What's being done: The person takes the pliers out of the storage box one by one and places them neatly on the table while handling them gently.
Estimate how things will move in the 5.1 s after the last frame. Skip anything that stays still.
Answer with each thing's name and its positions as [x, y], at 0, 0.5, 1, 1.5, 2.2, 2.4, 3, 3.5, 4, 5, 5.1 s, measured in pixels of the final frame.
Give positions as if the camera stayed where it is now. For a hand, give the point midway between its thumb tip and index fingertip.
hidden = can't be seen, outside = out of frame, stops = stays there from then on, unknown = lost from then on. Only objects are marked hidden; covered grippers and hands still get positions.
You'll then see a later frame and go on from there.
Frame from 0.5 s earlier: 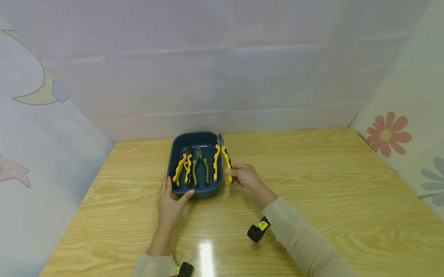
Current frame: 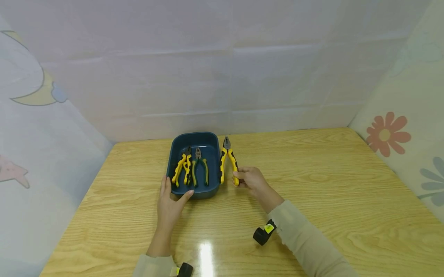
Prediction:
yellow and black combination pliers: [228, 157] [229, 160] [231, 163] [230, 167] [229, 169] stops
right hand: [238, 172] [240, 175] [242, 178] [242, 181] [239, 183] [238, 184] [237, 184] [237, 184] [237, 188] [240, 186] [240, 185]

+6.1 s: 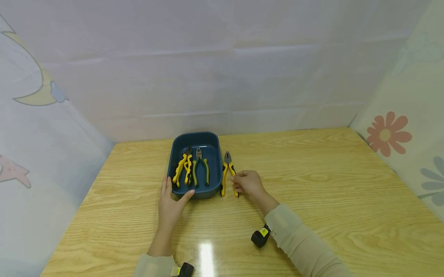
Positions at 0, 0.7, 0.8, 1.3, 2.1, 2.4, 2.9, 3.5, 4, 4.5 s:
right hand: [237, 179] [234, 174] [233, 174] [229, 172] [223, 171] [220, 171] [217, 170] [211, 171] [206, 171] [203, 169]

